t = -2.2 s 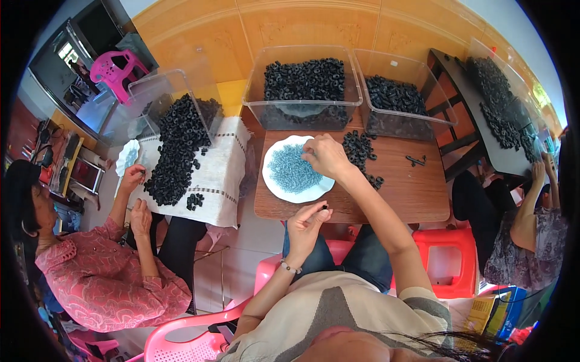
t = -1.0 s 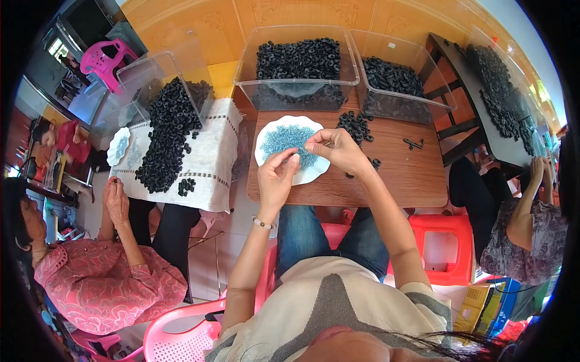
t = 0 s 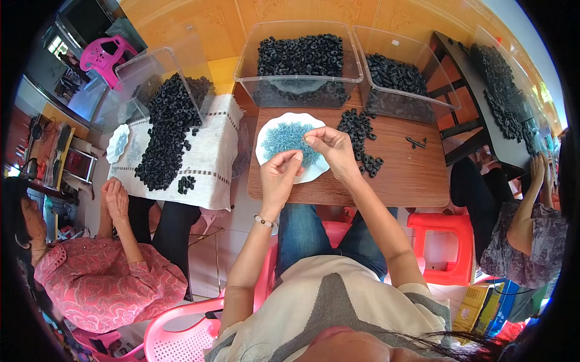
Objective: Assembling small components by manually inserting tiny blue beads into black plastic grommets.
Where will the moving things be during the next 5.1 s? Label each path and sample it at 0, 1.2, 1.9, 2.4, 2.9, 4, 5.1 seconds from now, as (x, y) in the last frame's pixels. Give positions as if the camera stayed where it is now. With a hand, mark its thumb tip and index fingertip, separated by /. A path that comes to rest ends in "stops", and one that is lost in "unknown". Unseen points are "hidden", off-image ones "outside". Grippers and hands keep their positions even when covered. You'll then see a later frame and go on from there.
black plastic grommet: hidden (299, 154) (324, 176) (338, 191) (339, 191) (340, 194) (347, 199)
tiny blue bead: (304, 138) (308, 139) (327, 172) hidden hidden hidden hidden
left hand: (300, 156)/(301, 152) (308, 156)/(299, 144) (328, 182)/(325, 165) (339, 196)/(342, 179) (345, 197)/(343, 182) (342, 202)/(342, 186) (349, 205)/(351, 187)
right hand: (307, 140)/(305, 136) (310, 141)/(307, 140) (333, 176)/(333, 172) (347, 190)/(348, 186) (369, 156)/(368, 153) (369, 134)/(370, 130) (360, 198)/(358, 193)

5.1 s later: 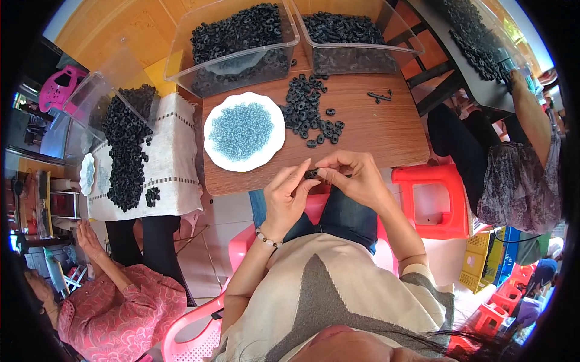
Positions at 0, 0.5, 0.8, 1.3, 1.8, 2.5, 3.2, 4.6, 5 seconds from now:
black plastic grommet: (309, 175) (314, 177) (316, 181) (317, 181) (324, 186) (324, 188) hidden hidden hidden
small black plastic piece: (315, 172) (318, 175) (321, 177) (325, 180) (330, 184) (328, 186) hidden hidden hidden
black plastic grommet: hidden hidden hidden hidden hidden hidden hidden (307, 147) (290, 170)
left hand: (313, 180)/(310, 161) (310, 181)/(315, 167) (308, 184)/(314, 172) (314, 185)/(316, 172) (324, 191)/(325, 176) (324, 195)/(324, 181) (323, 184)/(315, 169) (301, 170)/(295, 154) (291, 178)/(286, 164)
right hand: (322, 171)/(320, 166) (325, 177)/(325, 172) (324, 181)/(326, 178) (323, 182)/(321, 173) (341, 176)/(314, 179) (339, 181)/(314, 186) (329, 143)/(333, 145) (309, 140)/(305, 137) (285, 158)/(284, 156)

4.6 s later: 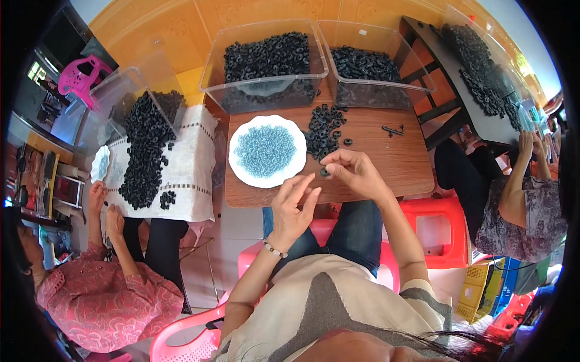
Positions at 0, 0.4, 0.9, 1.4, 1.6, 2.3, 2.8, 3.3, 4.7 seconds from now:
black plastic grommet: (324, 172) (308, 191) (270, 185) (274, 181) (278, 178) (295, 185) (308, 193) (305, 189) (326, 195)
left hand: (318, 192)/(315, 177) (308, 198)/(305, 185) (272, 189)/(268, 176) (276, 186)/(273, 174) (280, 183)/(276, 170) (296, 191)/(294, 177) (309, 197)/(312, 183) (310, 193)/(311, 178) (330, 201)/(329, 185)
right hand: (328, 165)/(324, 163) (305, 179)/(304, 178) (266, 153)/(262, 148) (279, 145)/(276, 140) (281, 145)/(279, 142) (302, 186)/(297, 178) (319, 194)/(316, 186) (344, 131)/(349, 127) (340, 197)/(334, 189)

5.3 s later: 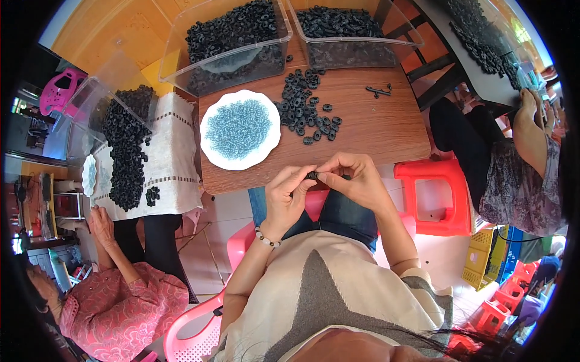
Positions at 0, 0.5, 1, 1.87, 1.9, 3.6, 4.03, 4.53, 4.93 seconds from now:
black plastic grommet: (312, 176) (312, 180) (313, 175) (323, 183) (322, 181) hidden hidden hidden hidden
small black plastic piece: (316, 174) (318, 174) (319, 174) (329, 180) (328, 178) hidden hidden hidden hidden
black plastic grommet: hidden hidden hidden hidden hidden hidden (315, 137) (271, 161) (269, 163)
left hand: (313, 180)/(313, 165) (308, 183)/(312, 171) (317, 180)/(315, 165) (327, 191)/(324, 173) (326, 191)/(322, 172) (305, 174)/(304, 169) (295, 160)/(291, 144) (275, 165)/(272, 153) (269, 166)/(267, 157)
right hand: (322, 174)/(320, 174) (320, 179)/(320, 180) (332, 174)/(321, 166) (338, 176)/(311, 181) (340, 174)/(312, 179) (319, 88)/(319, 83) (312, 128)/(312, 134) (284, 139)/(286, 138) (277, 122)/(277, 117)

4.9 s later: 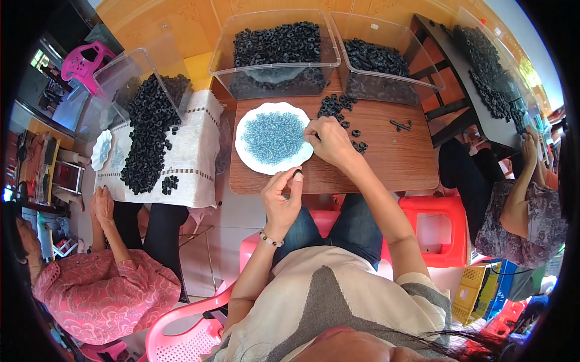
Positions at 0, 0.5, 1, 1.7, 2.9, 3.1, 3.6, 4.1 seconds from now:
black plastic grommet: (298, 173) (275, 149) hidden hidden (315, 170) (321, 174) (323, 177) (325, 184)
tiny blue bead: hidden (297, 134) (294, 127) (288, 138) (323, 163) hidden hidden hidden
left hand: (298, 175)/(298, 167) (283, 149)/(280, 142) (277, 137)/(276, 137) (283, 137)/(281, 136) (312, 168)/(317, 156) (318, 173)/(320, 162) (319, 177)/(324, 171) (323, 187)/(326, 177)
right hand: (309, 138)/(309, 133) (297, 133)/(302, 134) (296, 128)/(299, 128) (288, 140)/(290, 145) (329, 163)/(327, 159) (330, 169)/(329, 162) (329, 183)/(327, 174) (333, 186)/(331, 180)

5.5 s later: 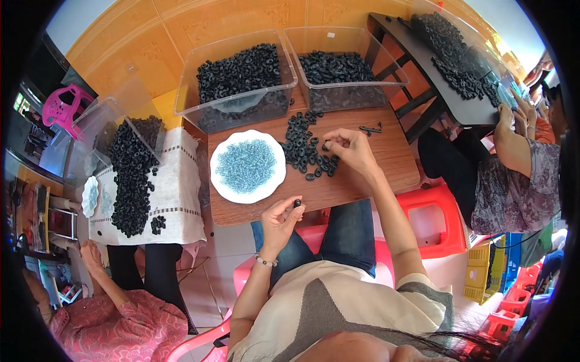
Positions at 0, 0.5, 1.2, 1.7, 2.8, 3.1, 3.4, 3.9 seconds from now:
black plastic grommet: (297, 204) (310, 203) (315, 207) (316, 208) (316, 211) stops
small black plastic piece: (325, 147) (321, 195) (321, 204) (322, 206) (323, 209) (323, 210) (326, 205) (325, 210)
left hand: (302, 208)/(301, 196) (315, 209)/(312, 195) (317, 213)/(316, 198) (317, 214)/(317, 200) (315, 216)/(316, 204) (318, 215)/(317, 204) stops
right hand: (328, 146)/(326, 138) (327, 194)/(321, 189) (327, 207)/(322, 201) (327, 208)/(323, 202) (324, 209)/(321, 206) (328, 213)/(324, 203) (332, 206)/(328, 198) (329, 213)/(327, 209)

